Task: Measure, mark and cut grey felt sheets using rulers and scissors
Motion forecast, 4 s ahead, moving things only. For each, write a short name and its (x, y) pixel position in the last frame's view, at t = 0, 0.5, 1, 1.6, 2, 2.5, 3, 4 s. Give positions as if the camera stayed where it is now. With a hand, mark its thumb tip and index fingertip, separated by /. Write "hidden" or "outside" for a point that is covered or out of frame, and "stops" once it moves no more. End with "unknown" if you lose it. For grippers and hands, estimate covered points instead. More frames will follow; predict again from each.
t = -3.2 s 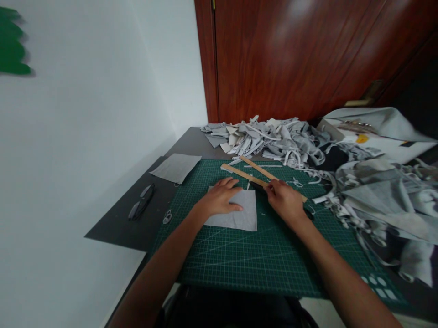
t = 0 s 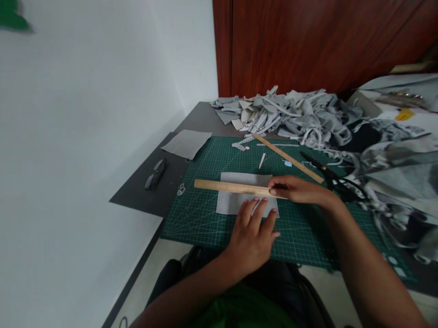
wooden ruler: (246, 190) (252, 206) (253, 208) (253, 212) stops
left hand: (275, 231)/(274, 212) (251, 211)/(256, 206) (253, 214)/(255, 211) (258, 216)/(258, 212) (258, 216)/(259, 215) (258, 216)/(259, 215) (259, 216)/(260, 214) (259, 215)/(262, 211)
right hand: (268, 193)/(271, 196) (266, 199)/(264, 202) (262, 201)/(261, 198) (262, 202)/(263, 198) (259, 199)/(262, 194) (259, 192)/(259, 182) (259, 193)/(258, 182) (260, 179)/(260, 179)

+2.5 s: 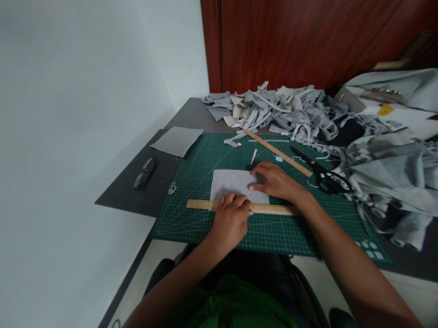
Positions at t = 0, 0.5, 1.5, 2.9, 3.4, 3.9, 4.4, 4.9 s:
right hand: (250, 188)/(251, 178) (251, 190)/(250, 178) (252, 175)/(252, 175) (252, 174)/(252, 174) (252, 175)/(251, 172) (245, 189)/(242, 193) stops

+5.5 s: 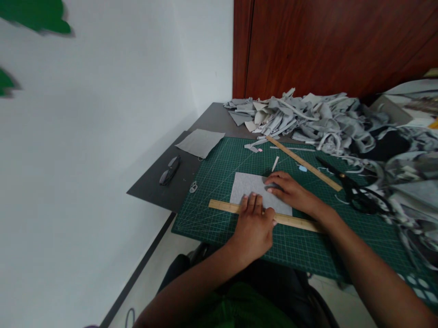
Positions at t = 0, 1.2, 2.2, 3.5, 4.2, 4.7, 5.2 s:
wooden ruler: (269, 216) (273, 218) (274, 218) (275, 219) (275, 219) (275, 219) (287, 220)
left hand: (273, 222)/(270, 216) (270, 226)/(276, 214) (271, 227)/(279, 214) (271, 226)/(277, 214) (272, 225)/(277, 215) (273, 222)/(277, 211) (275, 222)/(276, 217)
right hand: (269, 189)/(263, 186) (285, 181)/(290, 186) (284, 180)/(291, 185) (284, 181)/(290, 185) (273, 193)/(281, 196) (282, 224)/(280, 214) (299, 226)/(301, 222)

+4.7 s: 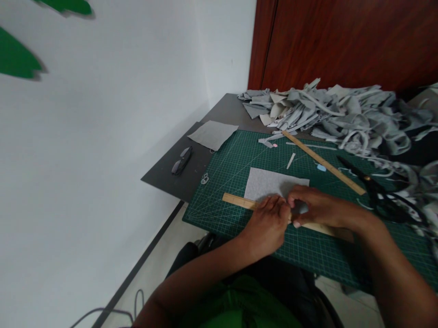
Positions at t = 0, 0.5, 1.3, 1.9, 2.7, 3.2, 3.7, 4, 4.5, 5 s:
wooden ruler: (287, 217) (300, 219) (298, 216) (298, 216) (299, 217) stops
light blue tailor's chalk: (321, 168) (321, 168) (321, 168) (321, 168) (321, 168) (319, 169) (324, 172) (301, 174) (294, 179) (294, 180)
left hand: (285, 219)/(291, 209) (287, 219)/(289, 215) (285, 215)/(294, 213) (284, 216)/(293, 215) (288, 218)/(288, 216) (289, 218)/(290, 216) (290, 219)/(289, 216) (290, 218)/(290, 215) (288, 223)/(284, 216) (280, 221)/(284, 215)
right hand: (294, 223)/(293, 212) (312, 226)/(315, 223) (300, 218)/(295, 212) (302, 219)/(298, 215) (301, 184)/(297, 186) (320, 170)/(316, 165) (319, 174)/(317, 173) (299, 175)/(298, 177) (290, 181)/(291, 185) (290, 182)/(291, 186)

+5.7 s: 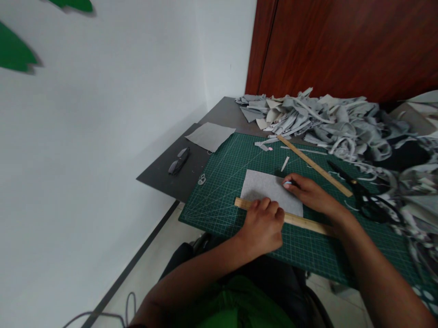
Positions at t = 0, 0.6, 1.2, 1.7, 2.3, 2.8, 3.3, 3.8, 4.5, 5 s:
left hand: (280, 223)/(280, 218) (277, 225)/(287, 219) (277, 220)/(288, 221) (276, 220)/(290, 220) (273, 217)/(289, 215) (273, 216)/(285, 217) stops

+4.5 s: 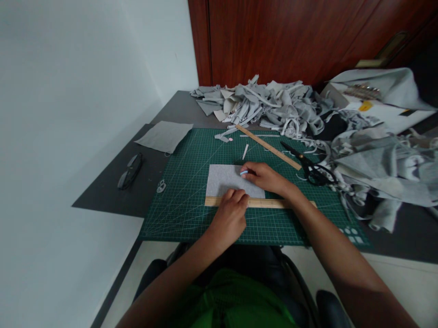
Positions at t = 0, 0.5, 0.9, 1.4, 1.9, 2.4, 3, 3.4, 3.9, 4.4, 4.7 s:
light blue tailor's chalk: (244, 172) (244, 172) (259, 158) (270, 148) (265, 150) (257, 162) (256, 170) (256, 171) (259, 174) (257, 193) (257, 193)
left hand: (240, 208)/(251, 206) (241, 207)/(250, 205) (241, 205)/(251, 204) (242, 204)/(251, 202) (240, 205)/(251, 200) (241, 205)/(252, 200) (243, 203)/(243, 207) (249, 207)/(246, 192) (250, 209)/(242, 195) (248, 211)/(240, 195) (232, 175)/(233, 168)
right hand: (243, 175)/(242, 177) (243, 175)/(242, 177) (252, 161)/(256, 162) (263, 150)/(266, 149) (258, 154)/(263, 151) (250, 168)/(251, 169) (250, 182)/(248, 173) (252, 181)/(247, 175) (252, 183)/(253, 183) (253, 209)/(254, 205) (253, 208)/(257, 205)

